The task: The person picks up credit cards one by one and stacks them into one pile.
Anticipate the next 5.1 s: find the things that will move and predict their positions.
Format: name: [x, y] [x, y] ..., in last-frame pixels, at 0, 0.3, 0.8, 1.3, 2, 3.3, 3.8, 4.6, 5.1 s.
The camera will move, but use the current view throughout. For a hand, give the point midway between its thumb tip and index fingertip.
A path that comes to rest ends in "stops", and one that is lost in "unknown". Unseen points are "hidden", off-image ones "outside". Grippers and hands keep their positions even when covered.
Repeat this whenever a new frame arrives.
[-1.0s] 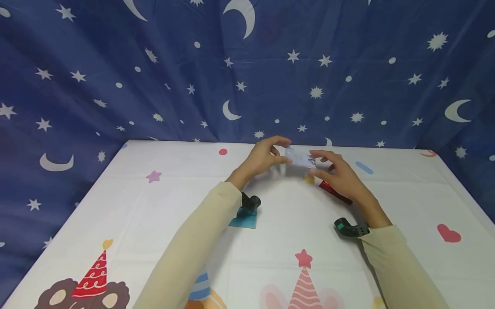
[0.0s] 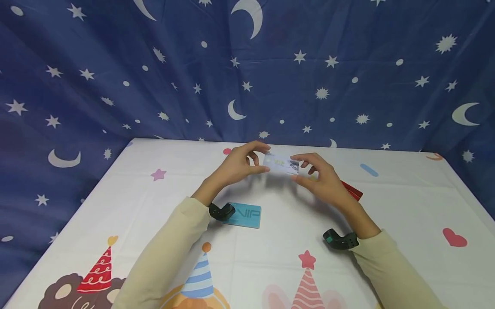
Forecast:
silver-lavender VIP card: [281, 164] [274, 167] [261, 177] [250, 189] [243, 203] [242, 214] stops
left hand: [269, 160] [260, 163] [247, 175] [236, 187] [231, 202] [232, 211] stops
right hand: [291, 168] [284, 172] [271, 182] [260, 190] [251, 205] [249, 214] [250, 215] [251, 209] [250, 213]

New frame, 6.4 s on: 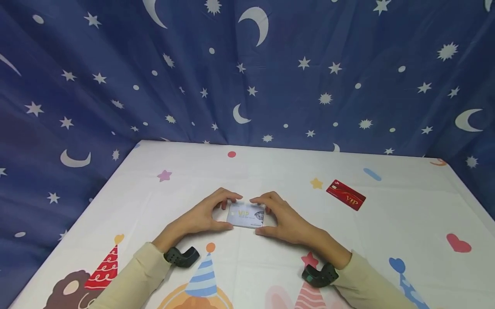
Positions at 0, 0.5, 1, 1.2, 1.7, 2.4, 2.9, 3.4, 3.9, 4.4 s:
left hand: [237, 212] [261, 204] [323, 201] [331, 199] [337, 197] [331, 197] stops
right hand: [253, 216] [283, 204] [331, 196] [342, 195] [352, 195] [348, 197] [346, 197] [343, 199] [339, 202] [343, 200]

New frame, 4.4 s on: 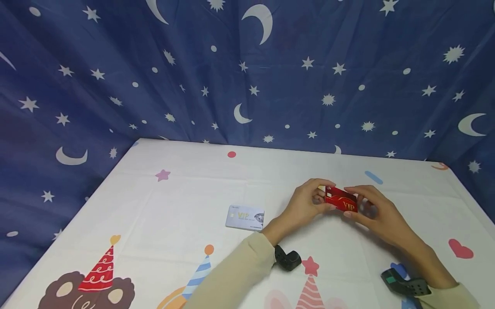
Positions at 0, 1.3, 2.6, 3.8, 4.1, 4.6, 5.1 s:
red VIP card: [341, 200] [293, 200] [248, 211] [245, 217] stops
left hand: [334, 197] [280, 195] [236, 209] [234, 216] stops
right hand: [344, 203] [308, 206] [260, 214] [255, 221] stops

